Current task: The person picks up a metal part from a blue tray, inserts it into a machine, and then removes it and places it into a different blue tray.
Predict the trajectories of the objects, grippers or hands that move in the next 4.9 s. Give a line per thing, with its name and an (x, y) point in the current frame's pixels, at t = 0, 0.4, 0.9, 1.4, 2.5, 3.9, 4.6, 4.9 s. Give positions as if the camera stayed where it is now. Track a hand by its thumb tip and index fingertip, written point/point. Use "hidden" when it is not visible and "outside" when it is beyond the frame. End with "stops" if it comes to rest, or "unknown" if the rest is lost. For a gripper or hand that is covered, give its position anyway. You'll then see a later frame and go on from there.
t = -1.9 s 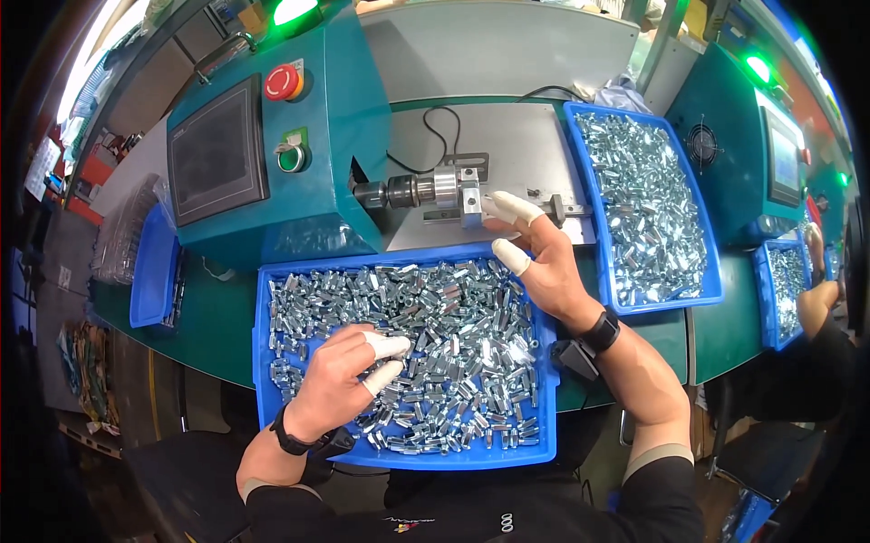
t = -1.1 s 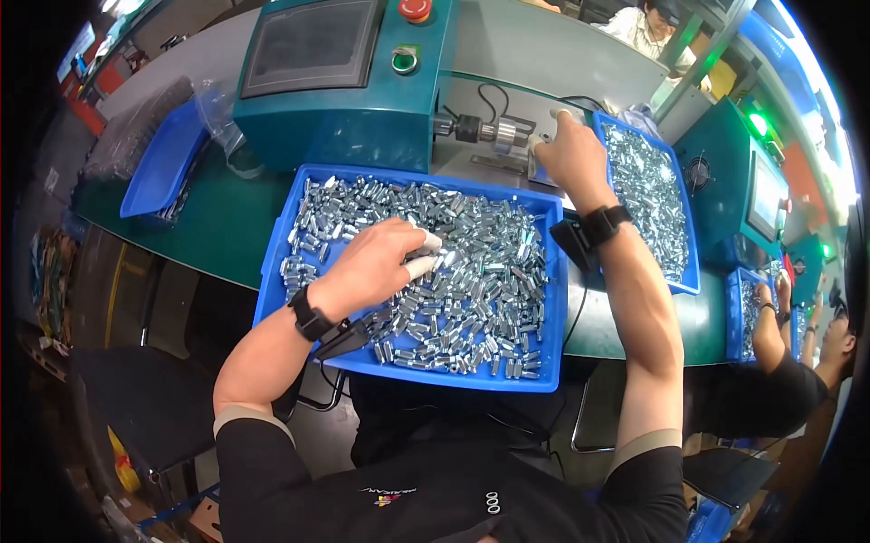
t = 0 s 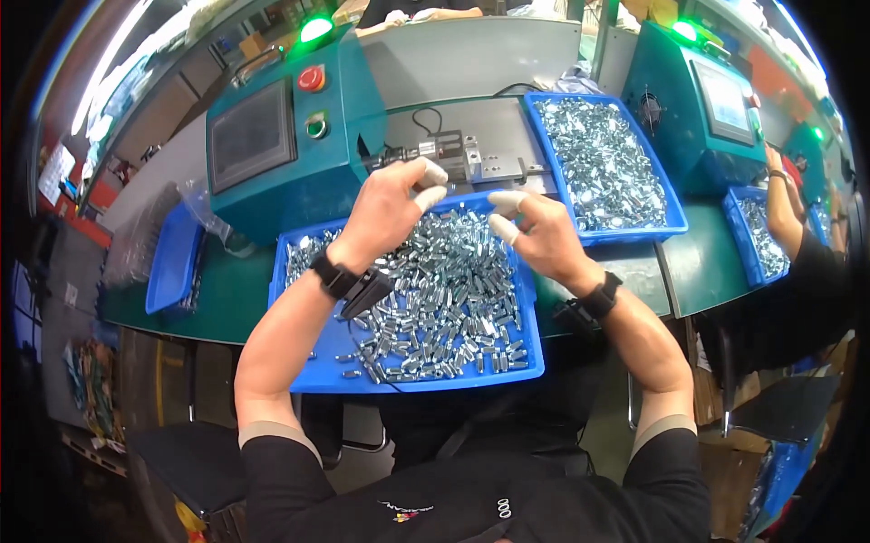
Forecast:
sliding metal fixture block: (472, 156) (472, 156) (472, 156) (472, 156) (451, 159) (469, 156) stops
small silver metal part: (447, 185) (471, 140) (464, 147) (463, 147) hidden hidden (470, 143) hidden
left hand: (440, 199)/(439, 187) (463, 145)/(463, 136) (458, 150)/(461, 142) (451, 153)/(458, 148) (399, 281)/(404, 263) (409, 296)/(417, 277) (421, 293)/(425, 277) (418, 289)/(422, 275)
right hand: (498, 219)/(497, 194) (490, 223)/(492, 210) (488, 227)/(489, 215) (493, 224)/(493, 214) (468, 193)/(471, 152) (483, 183)/(494, 147) (476, 144)/(485, 118) (577, 134)/(591, 109)

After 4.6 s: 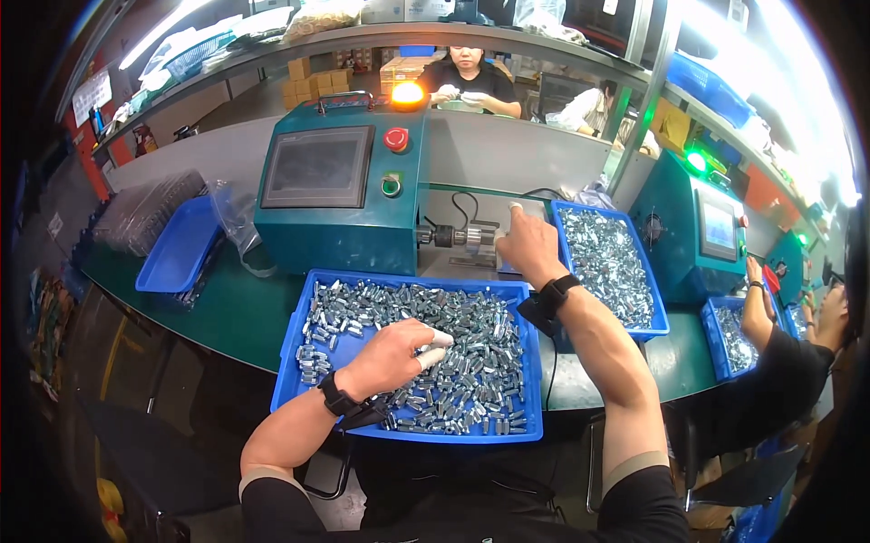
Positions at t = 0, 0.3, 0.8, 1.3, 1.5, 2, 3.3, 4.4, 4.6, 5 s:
sliding metal fixture block: (502, 252) (507, 253) (507, 253) (507, 253) (507, 253) (507, 253) (483, 247) (486, 247) (504, 250) (504, 252)
small silver metal part: hidden hidden (442, 343) (472, 318) (499, 252) (491, 239) hidden hidden hidden hidden
left hand: (441, 357)/(447, 344) (439, 353)/(444, 342) (434, 348)/(442, 335) (461, 323)/(472, 313) (493, 260)/(498, 247) (487, 238)/(493, 232) (417, 348)/(427, 333) (425, 361)/(434, 346) stops
right hand: (504, 238)/(516, 216) (588, 244)/(603, 224) (506, 314)/(507, 279) (502, 315)/(504, 286) (500, 311)/(503, 286) (500, 307)/(503, 283) (491, 277)/(498, 241) (494, 286)/(501, 248) (498, 282)/(510, 246) (503, 280)/(516, 246)

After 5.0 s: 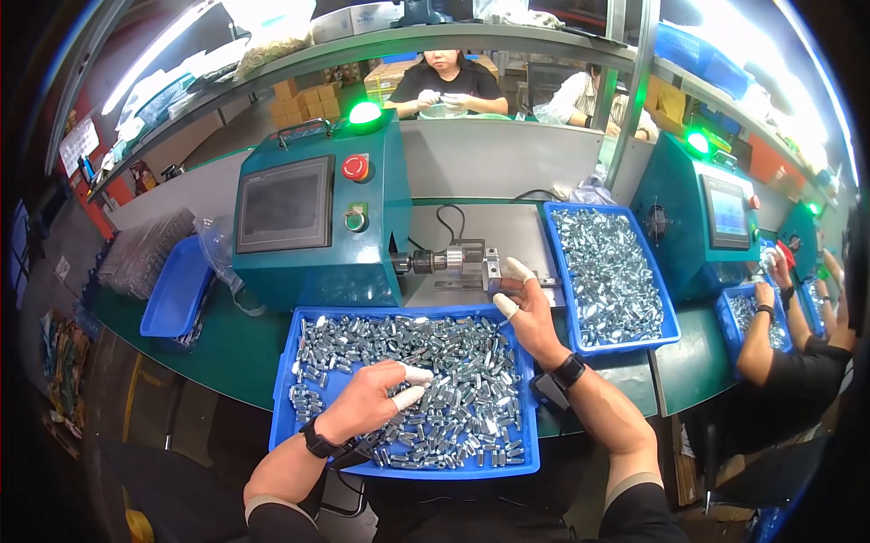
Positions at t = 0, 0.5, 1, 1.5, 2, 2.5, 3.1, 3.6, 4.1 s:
small silver metal part: hidden hidden hidden hidden hidden hidden hidden (419, 354) (460, 308)
left hand: (420, 392)/(428, 376) (427, 389)/(433, 374) (431, 391)/(435, 376) (428, 395)/(433, 380) (422, 391)/(431, 377) (416, 380)/(424, 356) (429, 368)/(430, 355) (415, 363)/(419, 347) (451, 317)/(455, 304)
right hand: (495, 298)/(508, 258) (498, 300)/(511, 258) (506, 273)/(518, 243) (484, 252)/(505, 232) (542, 246)/(555, 228) (500, 327)/(503, 293) (495, 332)/(497, 305) stops

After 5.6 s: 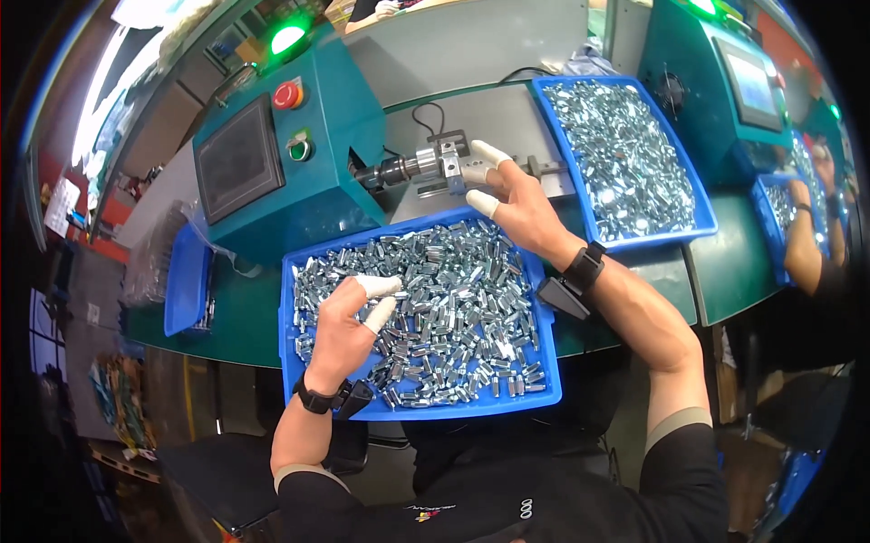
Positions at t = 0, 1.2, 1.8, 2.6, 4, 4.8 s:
sliding metal fixture block: (453, 168) (452, 168) (478, 168) stops
small silver metal part: hidden hidden (472, 149) (605, 135) hidden hidden
left hand: (390, 305)/(395, 287) (407, 322)/(413, 305) (415, 316)/(422, 301) (416, 322)/(425, 310) (417, 311)/(425, 299) (454, 301)/(458, 286)
right hand: (473, 198)/(478, 146) (480, 200)/(485, 150) (470, 147)/(488, 107) (609, 149)/(605, 117) (656, 172)/(653, 157) (508, 240)/(508, 225)

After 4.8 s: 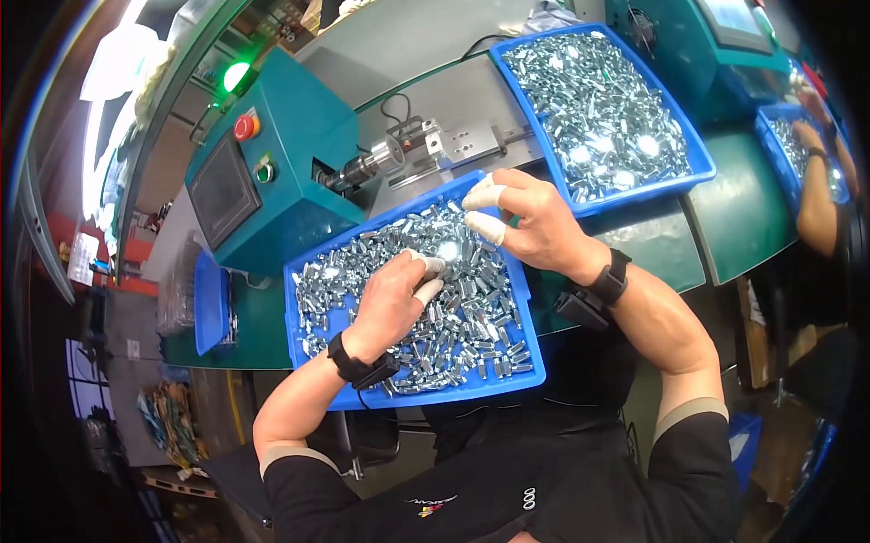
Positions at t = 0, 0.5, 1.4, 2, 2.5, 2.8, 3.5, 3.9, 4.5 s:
sliding metal fixture block: (436, 147) (436, 147) (436, 147) (436, 147) (435, 148) (422, 149) (409, 156) (413, 156) (437, 147)
small silver metal part: (440, 273) (431, 282) (422, 132) (427, 133) hidden hidden hidden hidden (438, 122)
left hand: (439, 286)/(440, 270) (428, 290)/(431, 274) (414, 136)/(418, 123) (420, 138)/(428, 127) (401, 192)/(405, 169) (390, 288)/(392, 265) (395, 306)/(397, 288) (397, 308)/(401, 291) (402, 301)/(405, 285)
right hand: (475, 218)/(472, 203) (468, 225)/(468, 210) (467, 222)/(470, 209) (469, 224)/(472, 210) (456, 188)/(453, 137) (444, 183)/(440, 130) (443, 192)/(437, 137) (450, 191)/(442, 137) (446, 130)/(464, 80)

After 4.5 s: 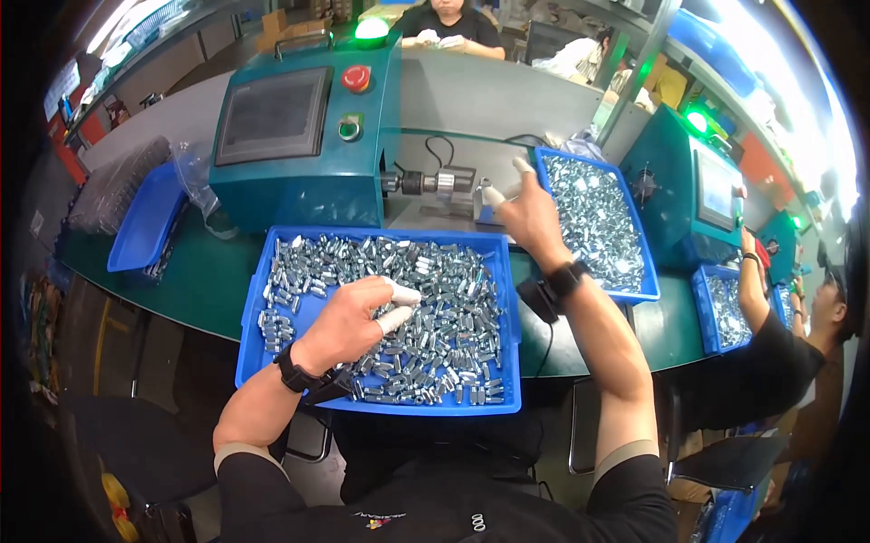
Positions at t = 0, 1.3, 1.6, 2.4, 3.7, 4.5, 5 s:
small silver metal part: hidden hidden hidden hidden (388, 310) (471, 188) (483, 176)
left hand: (406, 315)/(415, 301) (408, 322)/(414, 307) (402, 336)/(410, 316) (400, 334)/(409, 314) (383, 320)/(390, 303) (461, 193)/(468, 179) (478, 179)/(482, 169)
right hand: (491, 194)/(519, 164) (496, 272)/(500, 242) (483, 292)/(484, 269) (481, 295)/(481, 276) (480, 283)/(479, 270) stops

